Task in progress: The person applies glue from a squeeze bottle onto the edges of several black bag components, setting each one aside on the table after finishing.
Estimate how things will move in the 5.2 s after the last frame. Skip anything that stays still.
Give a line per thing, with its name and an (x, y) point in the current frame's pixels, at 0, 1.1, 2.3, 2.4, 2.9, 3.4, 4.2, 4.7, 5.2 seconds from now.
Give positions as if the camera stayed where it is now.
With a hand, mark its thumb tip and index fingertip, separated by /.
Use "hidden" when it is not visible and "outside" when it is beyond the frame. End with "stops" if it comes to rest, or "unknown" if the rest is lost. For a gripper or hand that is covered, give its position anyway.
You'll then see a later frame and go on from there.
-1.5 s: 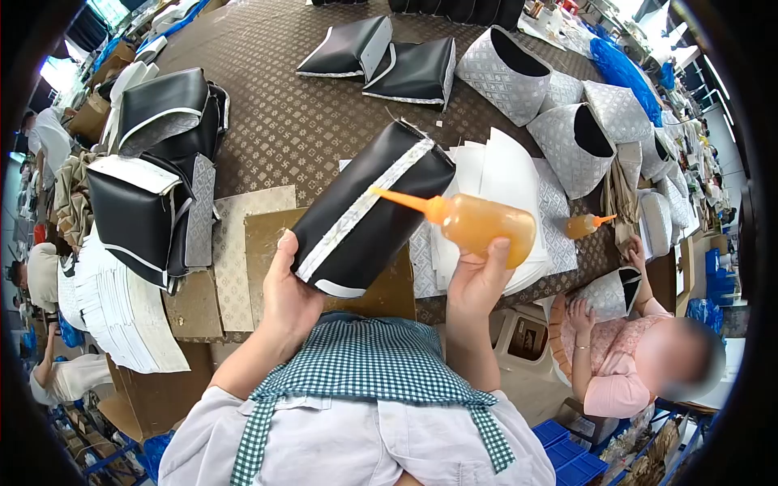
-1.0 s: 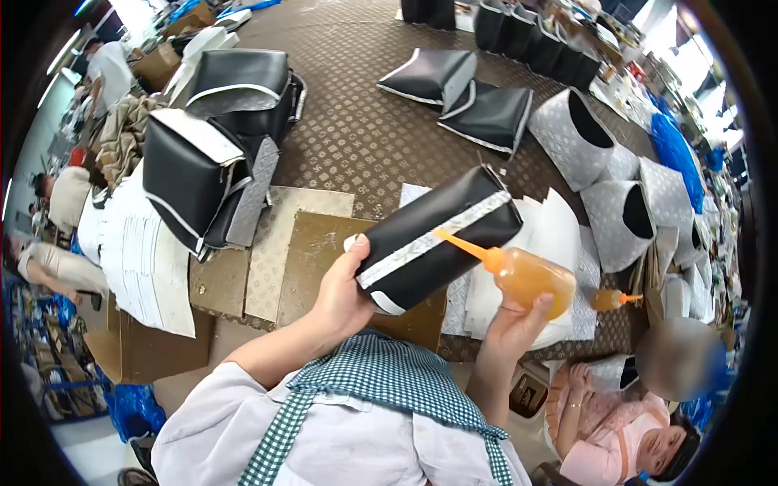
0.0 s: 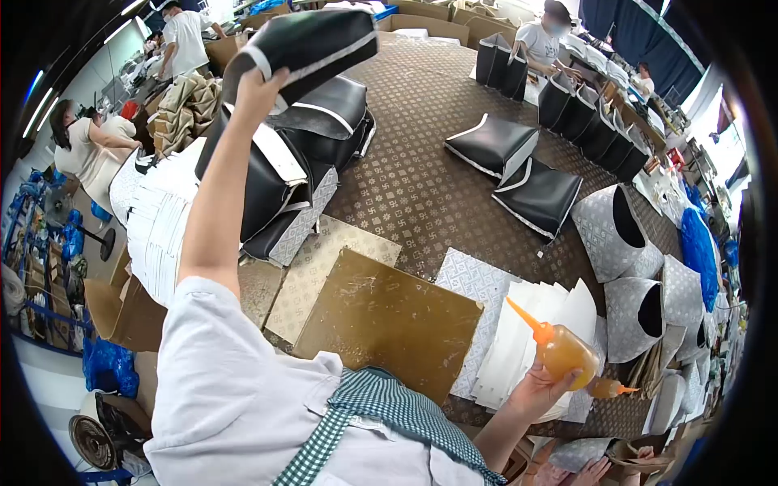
orange glue squeeze bottle: (566, 354) (572, 299) (579, 394) (581, 399) (585, 388) (577, 379) (569, 381) (546, 385) (549, 387)
black bag component with white edges: (306, 51) (297, 108) stops
black bag component with white edges: (494, 146) (492, 150) (488, 337) (492, 346) (501, 338) (501, 333) (503, 327) stops
left hand: (285, 70)/(278, 69) (455, 154)/(453, 146) (427, 319)/(445, 325) (425, 328)/(445, 332) (428, 317)/(451, 324) (428, 313)/(448, 317) (439, 311)/(462, 316) unknown
right hand: (577, 374)/(579, 352) (594, 297)/(585, 301) (591, 417)/(600, 390) (590, 418)/(599, 396) (591, 401)/(603, 395) (587, 391)/(593, 379) (578, 396)/(587, 376) (559, 403)/(575, 377) (562, 405)/(574, 380)

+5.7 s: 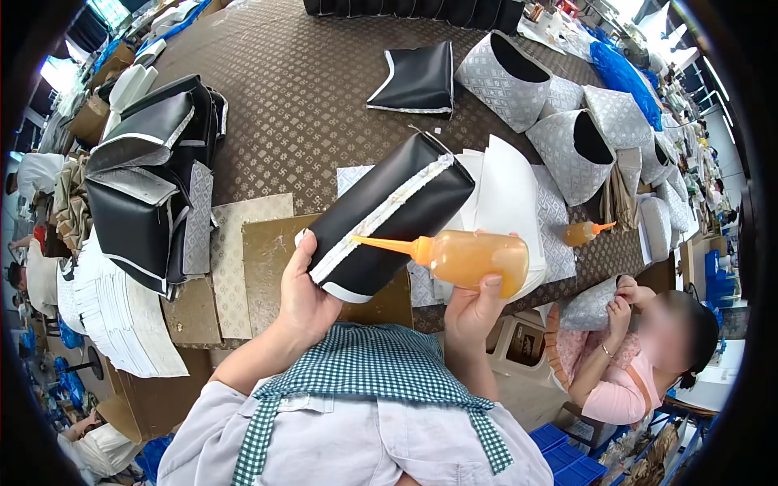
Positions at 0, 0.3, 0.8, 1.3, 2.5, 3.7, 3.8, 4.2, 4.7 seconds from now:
orange glue squeeze bottle: (477, 260) (520, 227) (494, 237) (518, 225) (513, 207) (484, 210) (482, 211) (444, 240) (435, 252)
black bag component with white edges: (385, 216) (383, 218) (365, 231) (298, 199) (353, 210) stops
left hand: (306, 231)/(343, 225) (304, 233)/(339, 226) (309, 232)/(339, 229) (270, 208)/(309, 190) (271, 236)/(310, 224) (272, 232)/(309, 221) stops
right hand: (501, 274)/(511, 234) (537, 239)/(541, 220) (505, 236)/(483, 210) (519, 218)/(498, 194) (537, 212)/(536, 193) (501, 217)/(507, 195) (501, 217)/(502, 195) (467, 248)/(465, 219) (459, 259)/(460, 224)

